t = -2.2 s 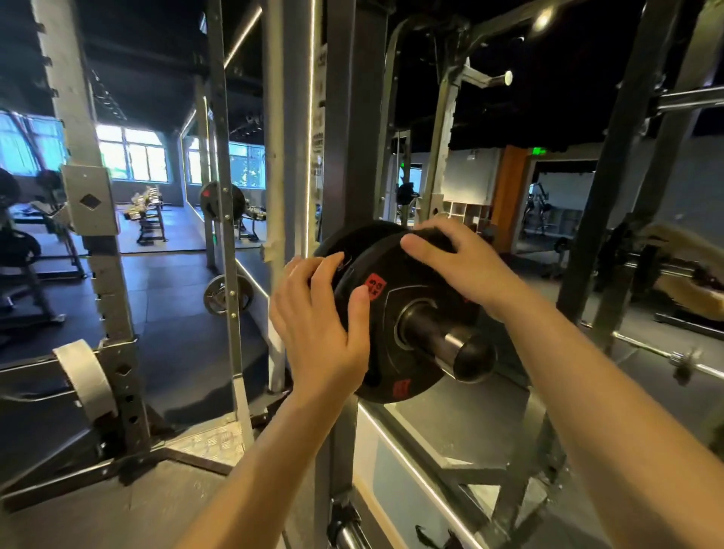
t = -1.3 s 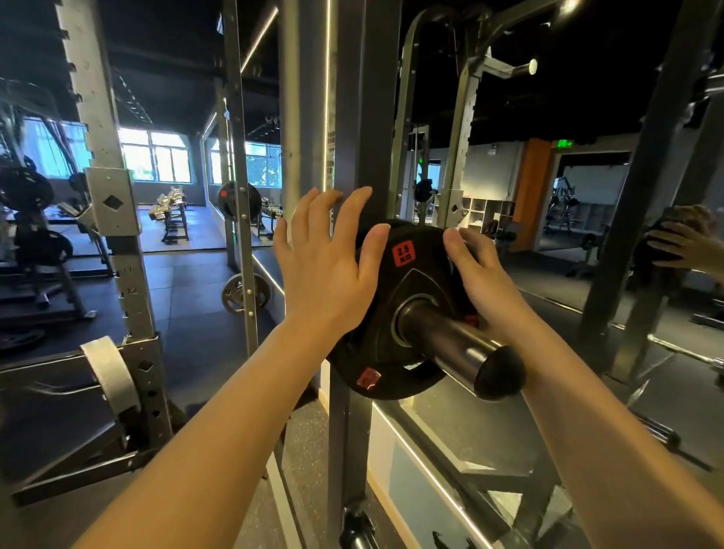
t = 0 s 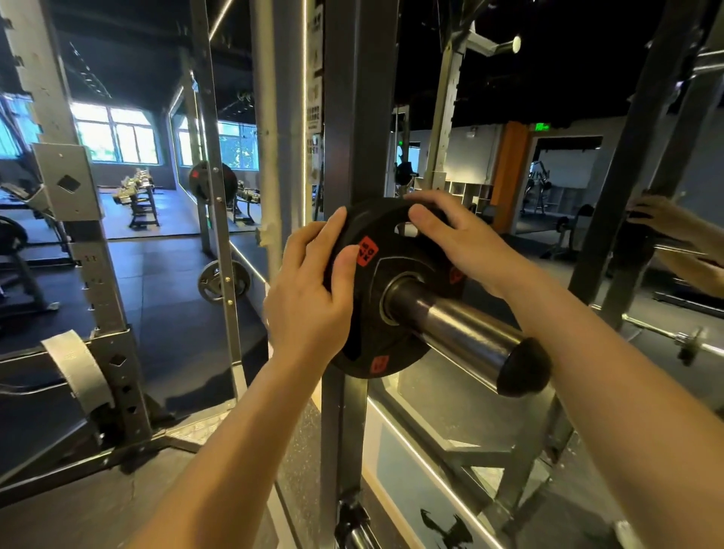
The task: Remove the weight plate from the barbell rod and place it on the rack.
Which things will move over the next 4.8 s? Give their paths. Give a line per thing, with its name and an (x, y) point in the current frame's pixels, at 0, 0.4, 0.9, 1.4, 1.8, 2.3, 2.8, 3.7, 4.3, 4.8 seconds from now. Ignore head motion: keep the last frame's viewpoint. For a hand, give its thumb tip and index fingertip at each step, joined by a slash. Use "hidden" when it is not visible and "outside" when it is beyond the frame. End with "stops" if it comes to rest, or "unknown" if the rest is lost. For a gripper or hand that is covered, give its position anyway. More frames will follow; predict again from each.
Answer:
small black weight plate with red labels: (398, 292) (405, 288) (412, 284) (412, 284) hidden hidden hidden hidden hidden hidden
left hand: (347, 246)/(336, 205) (345, 245)/(331, 206) (322, 510)/(330, 494) outside unknown
right hand: (407, 203)/(399, 193) (468, 331)/(466, 294) (389, 509)/(382, 514) outside unknown

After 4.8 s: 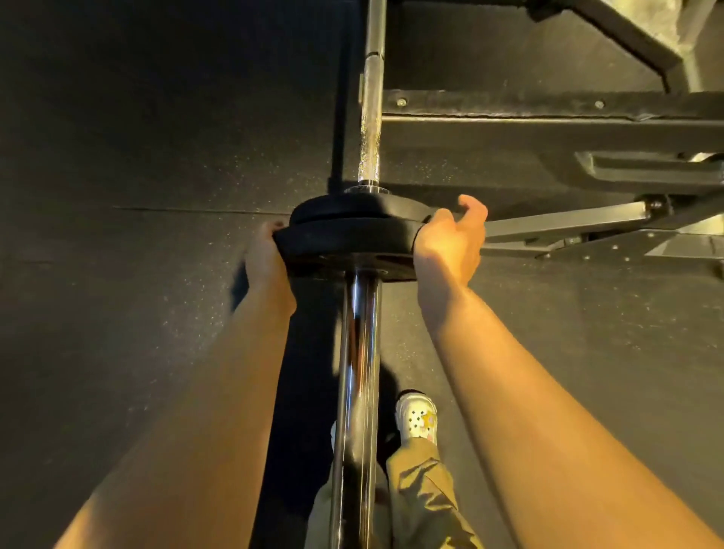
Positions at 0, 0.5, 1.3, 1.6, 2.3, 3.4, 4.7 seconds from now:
thick black tri-grip weight plate: (353, 247) (384, 255) (371, 311) (366, 332) (380, 346) (371, 392) (367, 438)
left hand: (280, 229)/(298, 234) (308, 214)/(316, 210) unknown
right hand: (447, 220)/(463, 199) (451, 246)/(454, 241) unknown

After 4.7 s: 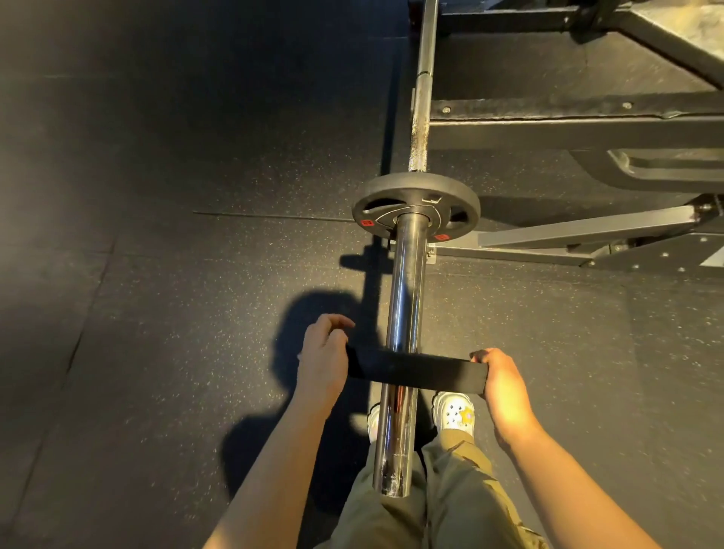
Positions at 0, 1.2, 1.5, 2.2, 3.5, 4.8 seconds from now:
thick black tri-grip weight plate: (409, 370) (403, 390) (395, 393) (432, 407) (393, 422) (407, 433)
left hand: (341, 329)/(354, 320) (380, 361)/(394, 378) (353, 362)/(374, 371) (397, 376)/(398, 386) (332, 382)/(345, 383) (340, 403)/(357, 403)
right hand: (481, 358)/(468, 367) (448, 359)/(440, 391) (432, 356)/(435, 382) (457, 429)/(477, 410) (433, 458)/(442, 432) (457, 465)/(446, 411)

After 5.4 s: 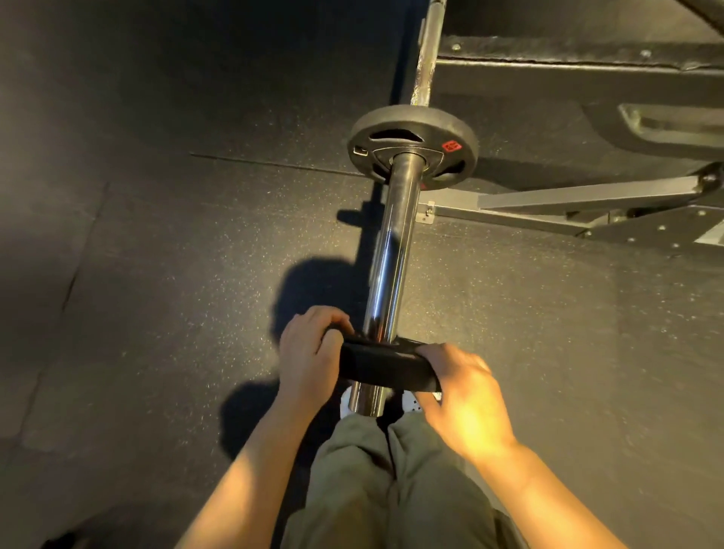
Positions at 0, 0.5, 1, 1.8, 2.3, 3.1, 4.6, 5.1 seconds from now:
thick black tri-grip weight plate: (382, 366) (377, 358) (373, 393) (351, 400) (346, 420) outside hidden outside
left hand: (337, 332)/(350, 333) (312, 323)/(319, 331) (304, 348)/(306, 365) (304, 357)/(309, 369) (300, 372)/(304, 385) (475, 422)/(492, 431) unknown
right hand: (422, 392)/(412, 361) (407, 385)/(428, 362) (417, 415)/(427, 406) (376, 433)/(391, 436) (375, 448)/(384, 440) outside unknown

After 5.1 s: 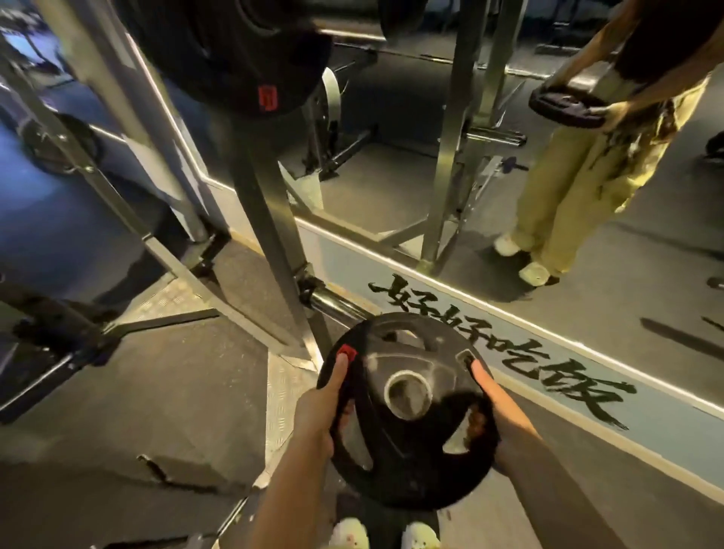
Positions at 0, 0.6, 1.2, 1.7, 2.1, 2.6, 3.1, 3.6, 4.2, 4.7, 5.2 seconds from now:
thick black tri-grip weight plate: (408, 403) (393, 332) (392, 332) (393, 329) (398, 315) (387, 311) (387, 306) (378, 326) (373, 328) (373, 319) (369, 318)
left hand: (345, 356)/(353, 389) (357, 297)/(350, 318) (374, 290)/(356, 298) (392, 298)/(370, 301) (398, 329)/(383, 310) (387, 333)/(371, 308) (387, 330)/(379, 315) (396, 310)/(390, 299) (409, 290)/(398, 288) (349, 279)/(359, 291) (370, 381)/(361, 344)
right hand: (468, 365)/(471, 402) (432, 310)/(429, 336) (419, 322)/(414, 345) (395, 310)/(394, 335) (405, 318)/(386, 333) (392, 315)/(384, 323) (403, 270)/(404, 288) (396, 268)/(392, 290) (353, 337)/(368, 333) (337, 334)/(375, 327) (351, 294)/(364, 308)

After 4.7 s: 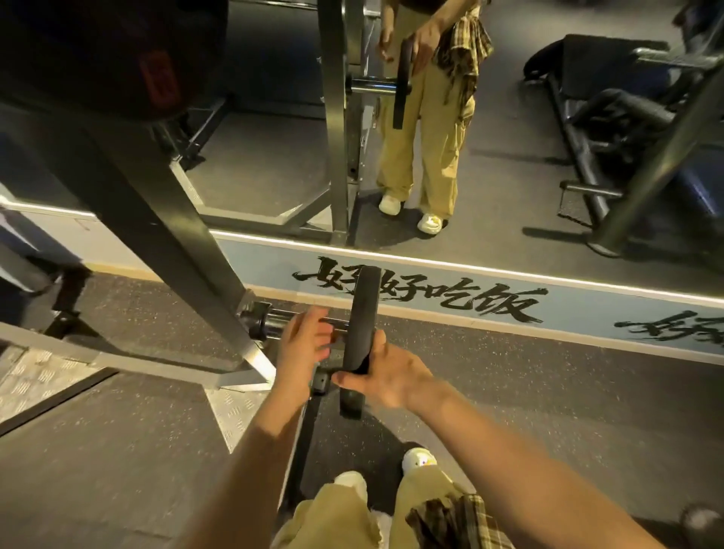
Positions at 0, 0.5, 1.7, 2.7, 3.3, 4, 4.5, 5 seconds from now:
thick black tri-grip weight plate: (361, 337) (356, 338) (347, 338) (344, 327) (339, 337) (335, 332) (336, 332) (327, 358)
left hand: (319, 302)/(331, 309) (383, 405)/(350, 365) (384, 272)/(359, 287) (371, 377)/(325, 326) (356, 360)/(339, 329) (345, 388)/(327, 358) (354, 370)/(324, 342) (341, 388)/(326, 357)
right hand: (332, 374)/(362, 342) (334, 322)/(347, 329) (330, 392)/(350, 339) (345, 291)/(354, 300) (314, 283)/(317, 306) (316, 252)/(319, 252) (325, 273)/(324, 279) (288, 309)/(294, 304)

